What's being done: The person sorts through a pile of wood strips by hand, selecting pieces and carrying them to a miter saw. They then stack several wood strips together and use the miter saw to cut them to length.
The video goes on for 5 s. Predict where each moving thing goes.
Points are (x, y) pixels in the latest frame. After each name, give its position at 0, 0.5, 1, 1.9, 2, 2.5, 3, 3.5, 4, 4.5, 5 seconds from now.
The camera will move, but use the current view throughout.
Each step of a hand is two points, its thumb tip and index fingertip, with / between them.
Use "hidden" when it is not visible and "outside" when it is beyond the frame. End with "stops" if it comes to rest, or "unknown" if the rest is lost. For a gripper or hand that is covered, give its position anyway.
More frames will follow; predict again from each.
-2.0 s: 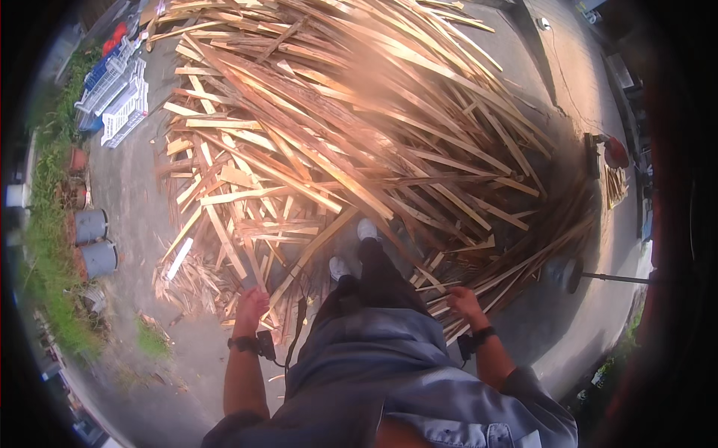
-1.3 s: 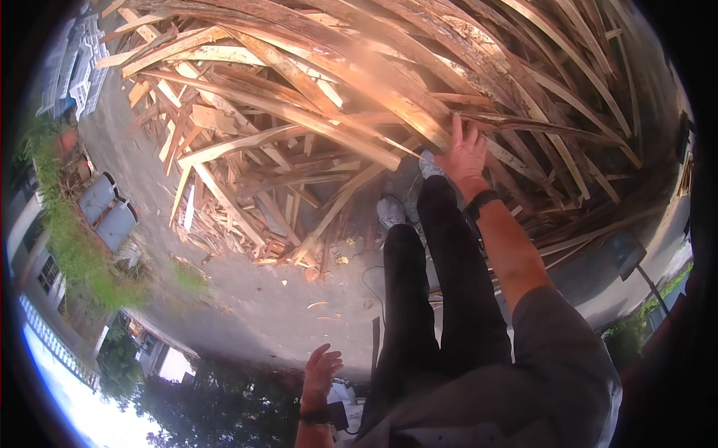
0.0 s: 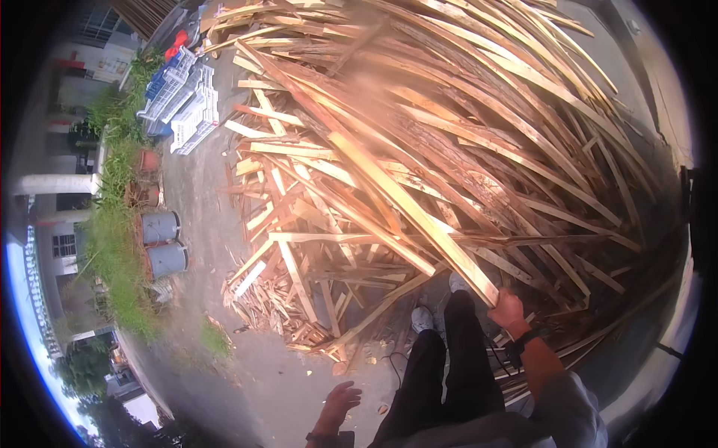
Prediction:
bunch of pale and brown wood strips: (404, 204) (531, 299) (597, 396) hidden hidden hidden hidden hidden hidden hidden hidden
bunch of narrow wood strips: (357, 215) (357, 215) (357, 215) (357, 215) (357, 215) (357, 215) (357, 215) (353, 217) (348, 216) (436, 259) (612, 346)
left hand: (349, 390)/(352, 383) (334, 325)/(337, 317) (373, 303)/(376, 297) (338, 369)/(338, 362) (344, 366)/(345, 359) (272, 362)/(273, 352) (241, 378)/(242, 375) (397, 258)/(391, 244) (416, 265)/(419, 265) (485, 347)/(489, 328) (478, 358)/(481, 340)
right hand: (490, 309)/(498, 294) (513, 422)/(525, 410) (481, 441)/(489, 440) (553, 373)/(557, 365) (554, 373)/(557, 366) (541, 345)/(542, 339) (459, 251)/(463, 245) (412, 253)/(415, 228) (434, 302)/(435, 273) (483, 376)/(497, 352) (510, 439)/(529, 429)

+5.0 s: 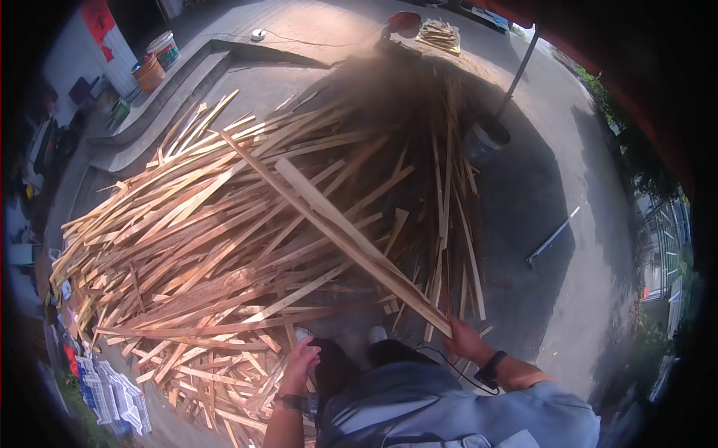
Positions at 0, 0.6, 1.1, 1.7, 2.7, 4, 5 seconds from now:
bunch of narrow wood strips: (342, 235) (497, 141) hidden hidden hidden hidden hidden
bundle of bark-edged wood slabs: (230, 289) (230, 289) (230, 289) (230, 289) (247, 291) (241, 330) (295, 351)
long thin pale wood strip: hidden hidden hidden hidden hidden (222, 360) (239, 365)
left hand: (313, 347)/(311, 338) (261, 408)/(263, 408) (277, 414)/(281, 417) (252, 403)/(253, 400) (295, 406)/(298, 406) (265, 335)/(274, 324) (382, 365)/(392, 350)
right hand: (444, 337)/(444, 315) (522, 133)/(539, 122) (440, 298)/(441, 291) (351, 304)/(352, 294) (309, 268)/(291, 252) (329, 314)/(314, 295) (471, 369)/(459, 337)

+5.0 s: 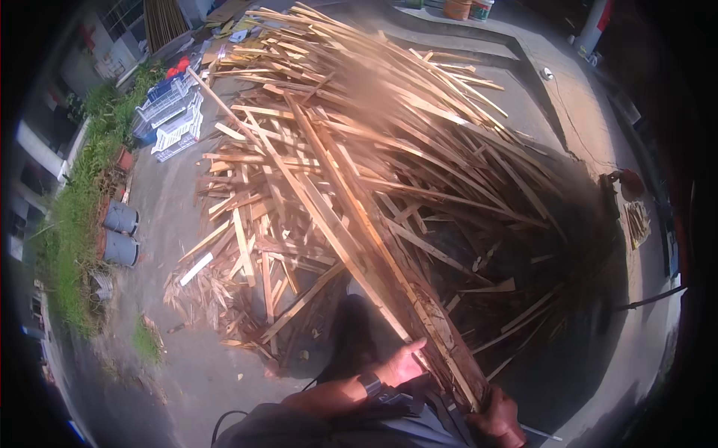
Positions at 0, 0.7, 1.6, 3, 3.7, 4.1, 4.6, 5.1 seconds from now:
bundle of bark-edged wood slabs: (376, 255) (388, 329) (464, 368) (524, 322) (524, 322) (524, 322) (524, 322) hidden
long thin pale wood strip: (309, 213) (321, 290) (316, 243) stops
left hand: (426, 338)/(439, 339) (424, 431)/(438, 428) outside (407, 304)/(401, 306) (253, 361)/(253, 361) (249, 359)/(250, 361) (251, 290)/(253, 293) (239, 343)/(242, 348)
right hand: (462, 415)/(487, 385) outside outside outside outside (439, 437)/(442, 432) (423, 384)/(426, 381) (409, 283)/(411, 280)

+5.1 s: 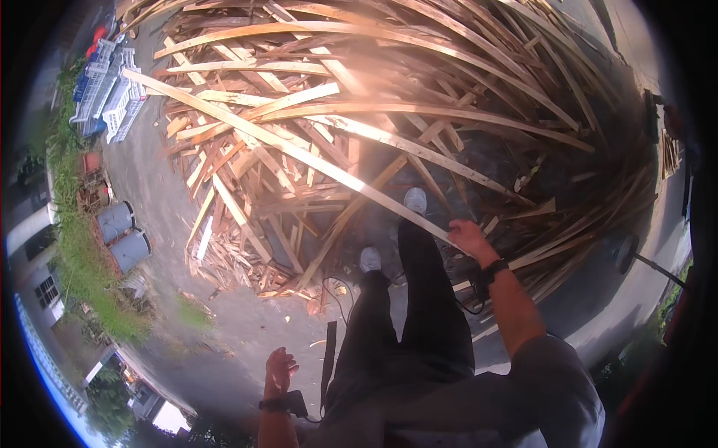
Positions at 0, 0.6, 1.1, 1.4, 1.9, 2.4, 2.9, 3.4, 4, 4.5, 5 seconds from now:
long orange-brown wood strip: (432, 110) (387, 107) (372, 118) (375, 140) (468, 247) (514, 291) (611, 290) hidden hidden hidden hidden
long thin pale wood strip: (309, 159) (309, 159) (309, 159) (309, 159) (309, 159) (309, 159) (309, 159) (309, 159) (309, 159) (303, 169) (326, 163)
pale speckled wood strip: (387, 138) (387, 138) (387, 138) (387, 138) (387, 138) (387, 138) (387, 138) (387, 138) (387, 138) (330, 143) (350, 161)
left hand: (282, 347)/(285, 345) (345, 336)/(344, 333) (337, 326)/(338, 320) (320, 314)/(321, 306) (287, 286)/(287, 277) (309, 259)/(309, 247) (345, 218)/(343, 205) (322, 285)/(315, 273) (331, 254)/(327, 244) (342, 188)/(343, 190) (330, 168)/(332, 157)
right hand: (448, 233)/(450, 225) (419, 122)/(414, 103) (431, 135)/(431, 123) (480, 182)/(483, 163) (547, 368)/(558, 355) (445, 399)/(457, 394) (531, 351)/(535, 351) (590, 294)/(598, 291) (472, 263)/(475, 256) (434, 162)/(434, 141) (417, 178)/(418, 166)

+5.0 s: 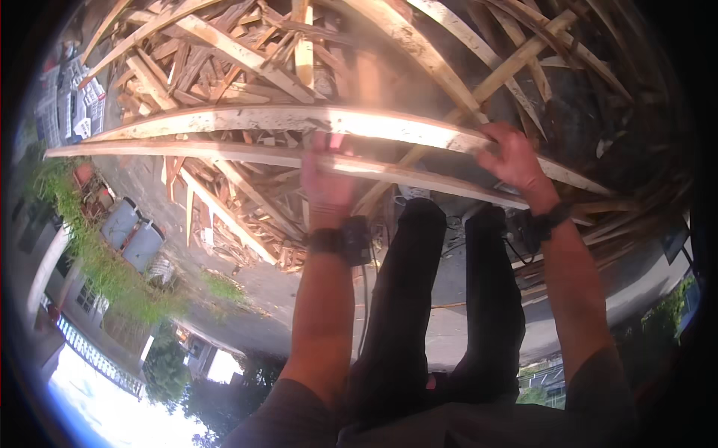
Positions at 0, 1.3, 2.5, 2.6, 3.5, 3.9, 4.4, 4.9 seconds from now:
long thin pale wood strip: (309, 160) (639, 360) hidden hidden hidden hidden hidden hidden
pale speckled wood strip: (359, 122) (590, 219) hidden hidden hidden hidden hidden hidden
left hand: (323, 155)/(325, 129) (576, 382)/(579, 359) (398, 372)/(398, 343) (387, 372)/(388, 345) (295, 365)/(293, 350) (334, 383)/(335, 366) (344, 382)/(344, 368) (364, 369)/(364, 356)
right hand: (479, 152)/(478, 128) (490, 406)/(516, 393) (603, 334)/(610, 330) (600, 332)/(605, 328) (589, 349)/(594, 327) (634, 290)/(635, 265) (604, 266)/(601, 238) (468, 162)/(470, 153)

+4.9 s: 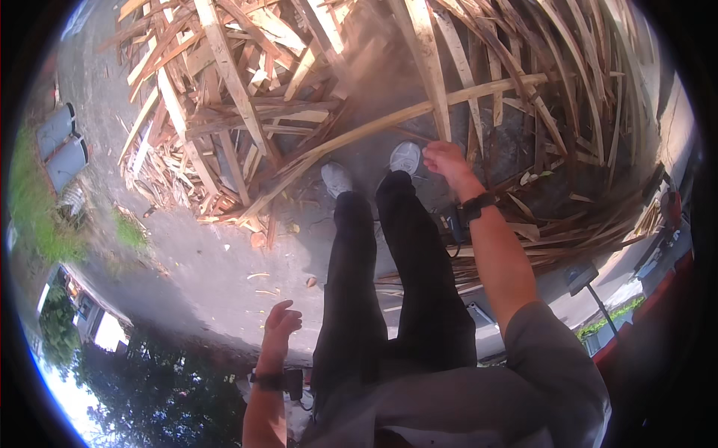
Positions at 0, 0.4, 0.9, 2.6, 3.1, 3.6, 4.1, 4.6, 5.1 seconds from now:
long yellowish wood plank: (387, 121) (362, 131) (344, 207) (146, 329) (377, 322) (518, 339) hidden hidden hidden
left hand: (292, 313)/(291, 302) (292, 307)/(288, 298) (235, 324)/(200, 307) unknown
right hand: (425, 149)/(427, 145) (414, 102)/(416, 107) (396, 163)/(396, 164) (147, 392)/(144, 376) (342, 338)/(340, 325) (526, 368)/(531, 360) (429, 346)/(428, 349) (449, 333)/(450, 330) (440, 330)/(441, 323)

